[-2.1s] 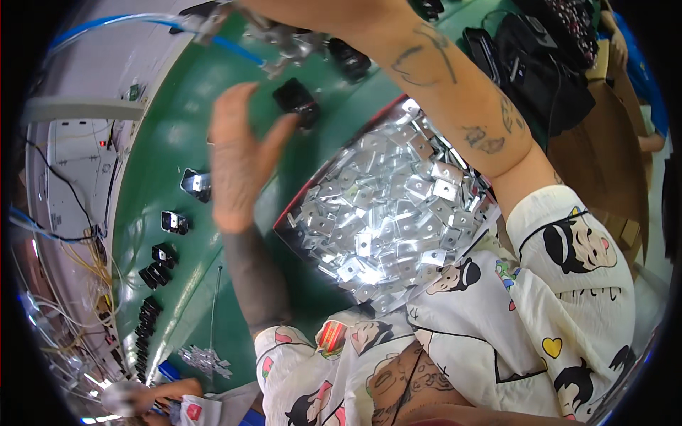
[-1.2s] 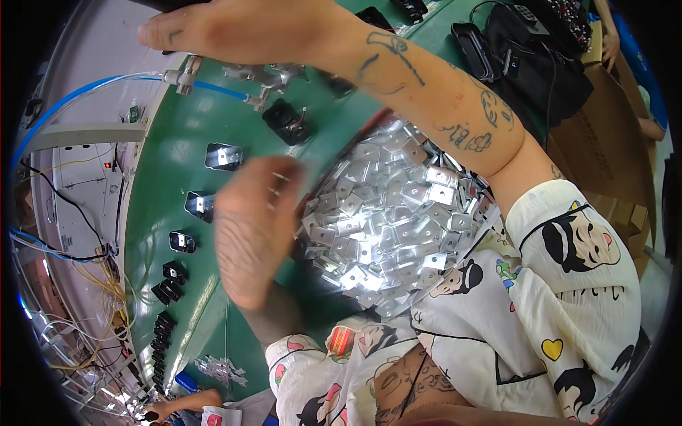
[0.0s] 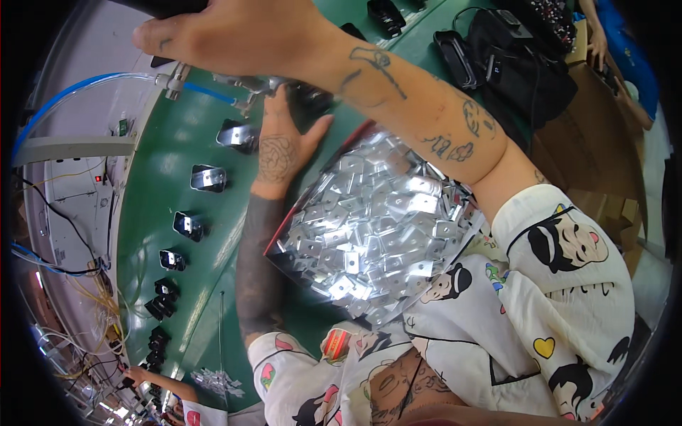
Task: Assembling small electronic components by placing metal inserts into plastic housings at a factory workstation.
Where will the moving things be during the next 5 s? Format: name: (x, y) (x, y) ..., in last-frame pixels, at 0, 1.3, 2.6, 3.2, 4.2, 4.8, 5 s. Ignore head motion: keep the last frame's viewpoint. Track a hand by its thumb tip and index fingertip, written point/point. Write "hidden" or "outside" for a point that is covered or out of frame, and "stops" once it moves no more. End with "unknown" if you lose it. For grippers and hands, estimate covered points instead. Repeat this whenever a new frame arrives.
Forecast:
black pneumatic screwdriver: (197, 5) (182, 35) (182, 26) (183, 26) (183, 28) (185, 25) (228, 80)
black plastic housing: (309, 101) (291, 111) (287, 116) (287, 119) (285, 114) (281, 111) (272, 116)
left hand: (318, 113)/(298, 91) (314, 117)/(283, 92) (311, 111)/(289, 92) (311, 113)/(288, 93) (306, 116)/(281, 100) (309, 115)/(281, 95) (285, 120)/(254, 100)
right hand: (158, 42)/(142, 9) (152, 68)/(136, 32) (148, 63)/(132, 28) (148, 58)/(133, 24) (150, 67)/(131, 29) (155, 61)/(135, 25) (149, 59)/(130, 22)

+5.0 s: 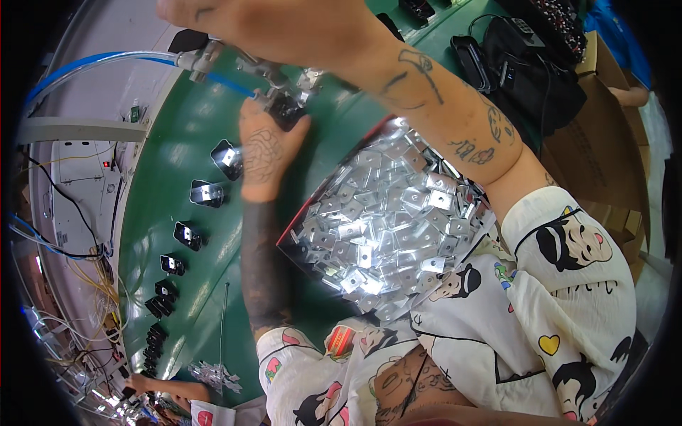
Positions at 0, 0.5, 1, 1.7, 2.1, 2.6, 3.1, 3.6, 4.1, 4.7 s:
black pneumatic screwdriver: (250, 66) outside outside (140, 19) (164, 8) outside outside (160, 9) (179, 22) hidden
black plastic housing: (286, 111) (287, 106) (287, 106) (261, 135) (267, 124) (258, 128) (249, 133) (240, 137) stops
black plastic housing: (365, 45) (365, 45) (365, 45) (365, 45) (365, 45) (349, 66) (331, 90) (313, 117) (290, 142) (247, 151)
silver metal insert: hidden hidden (283, 169) hidden hidden hidden hidden (238, 137) stops
left hand: (298, 116)/(268, 95) (369, 194)/(364, 187) (303, 161)/(293, 154) (253, 126)/(241, 125) (255, 123)/(245, 121) (318, 114)/(293, 78) (339, 109)/(323, 80) (323, 140)/(292, 110) (332, 156)/(296, 123) (319, 144)/(272, 117)
right hand: (174, 38)/(157, 2) (190, 11)/outside (201, 20)/outside (181, 63)/(174, 17) (192, 56)/(186, 17) (203, 22)/outside (207, 14)/outside (187, 53)/(182, 13) (181, 84)/(183, 47) (158, 21)/outside

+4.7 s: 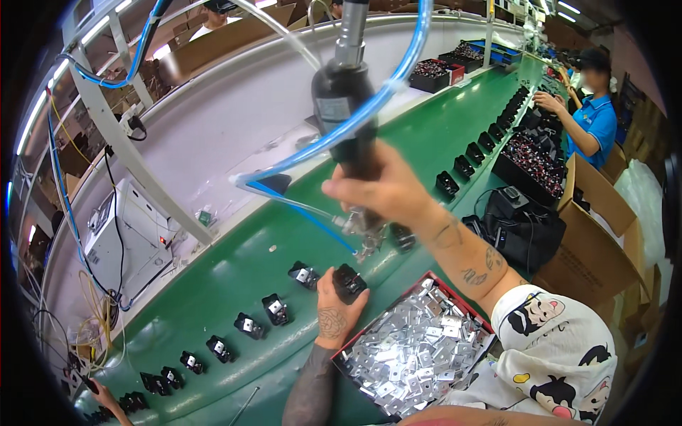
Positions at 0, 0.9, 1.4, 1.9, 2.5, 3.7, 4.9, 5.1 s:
black pneumatic screwdriver: (346, 117) (351, 243) (348, 246) (347, 247) (345, 251) (339, 252) (359, 236) hidden
black plastic housing: (348, 283) (340, 283) (339, 281) (341, 280) (342, 280) (351, 279) (335, 275) (335, 275)
left hand: (366, 293)/(335, 268) (368, 289)/(335, 264) (367, 285)/(332, 261) (368, 284)/(334, 261) (368, 284)/(337, 262) (370, 285)/(341, 260) (362, 306)/(357, 297) (401, 331)/(400, 329)
right hand: (331, 193)/(330, 163) (301, 217)/(295, 191) (297, 214)/(294, 186) (296, 209)/(296, 180) (294, 207)/(297, 176) (315, 210)/(316, 177) (347, 197)/(337, 180) unknown

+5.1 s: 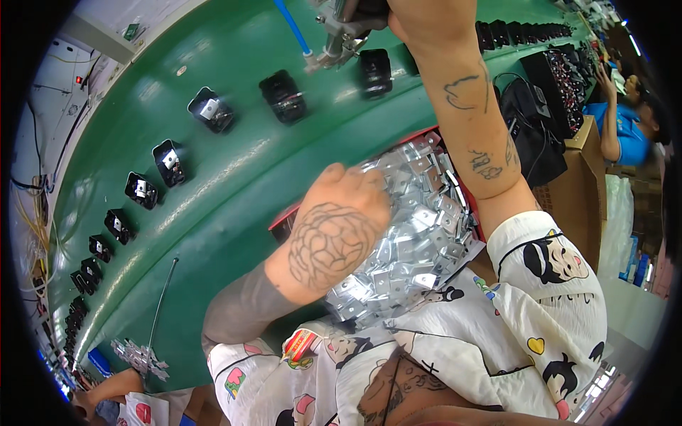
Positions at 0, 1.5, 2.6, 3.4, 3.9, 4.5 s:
black pneumatic screwdriver: hidden hidden (363, 4) (351, 12) (346, 14) (345, 12)
black plastic housing: (282, 96) (269, 92) (234, 64) (213, 89) stops
black plastic housing: (375, 73) (375, 73) (375, 73) (339, 80) stops
silver metal insert: hidden (268, 87) hidden (229, 76) stops
left hand: (372, 208)/(372, 205) (269, 125)/(262, 98) (269, 114)/(261, 67) (341, 105)/(321, 59) (345, 106)/(324, 67) (344, 103)/(325, 67)

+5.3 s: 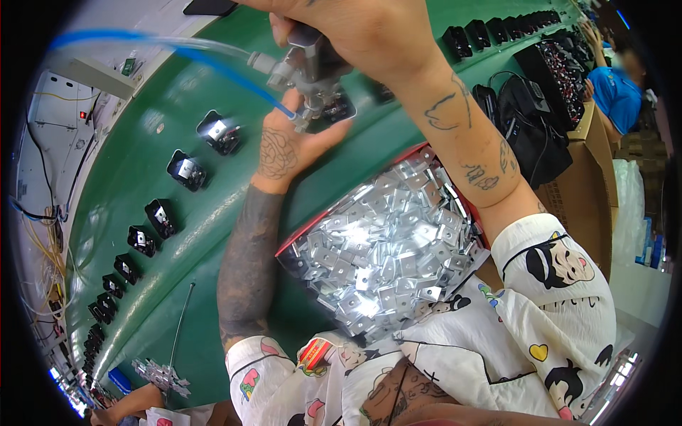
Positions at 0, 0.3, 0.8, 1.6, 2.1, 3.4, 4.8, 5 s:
black pneumatic screwdriver: (313, 53) (352, 20) (330, 42) (330, 41) (320, 48) (345, 26) (335, 32) hidden
black plastic housing: (327, 110) (317, 106) (312, 100) (312, 100) (309, 102) (303, 96) (261, 101) (258, 103)
black plastic housing: (382, 91) (382, 91) (382, 91) (382, 91) (382, 91) (382, 91) (382, 91) (350, 100)
silver metal insert: hidden hidden hidden hidden hidden (327, 127) (258, 98) (254, 103)
left hand: (340, 124)/(316, 90) (328, 118)/(303, 83) (330, 115)/(298, 79) (330, 116)/(297, 81) (325, 122)/(296, 87) (307, 145)/(307, 130) (258, 102)/(248, 74) (341, 115)/(336, 75)
right hand: (238, 14)/outside outside outside outside outside outside outside unknown

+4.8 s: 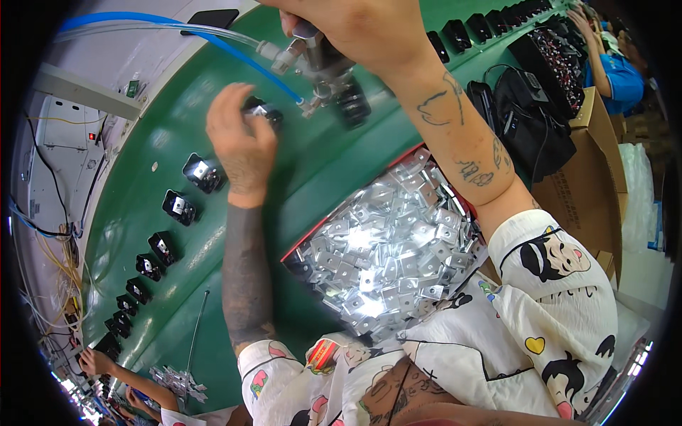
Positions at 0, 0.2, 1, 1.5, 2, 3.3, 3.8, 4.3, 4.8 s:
black pneumatic screwdriver: (320, 48) hidden hidden hidden (308, 61) (317, 41) (324, 42) stops
black plastic housing: (351, 103) (347, 107) (335, 110) (335, 109) (331, 107) (311, 102) (301, 108) stops
left hand: (262, 114)/(250, 89) (341, 122)/(332, 84) (346, 125)/(326, 94) (345, 127)/(325, 97) (342, 121)/(324, 88) (325, 118)/(295, 84) (380, 215)/(380, 202) (399, 209)/(400, 206) (404, 216)/(409, 204)

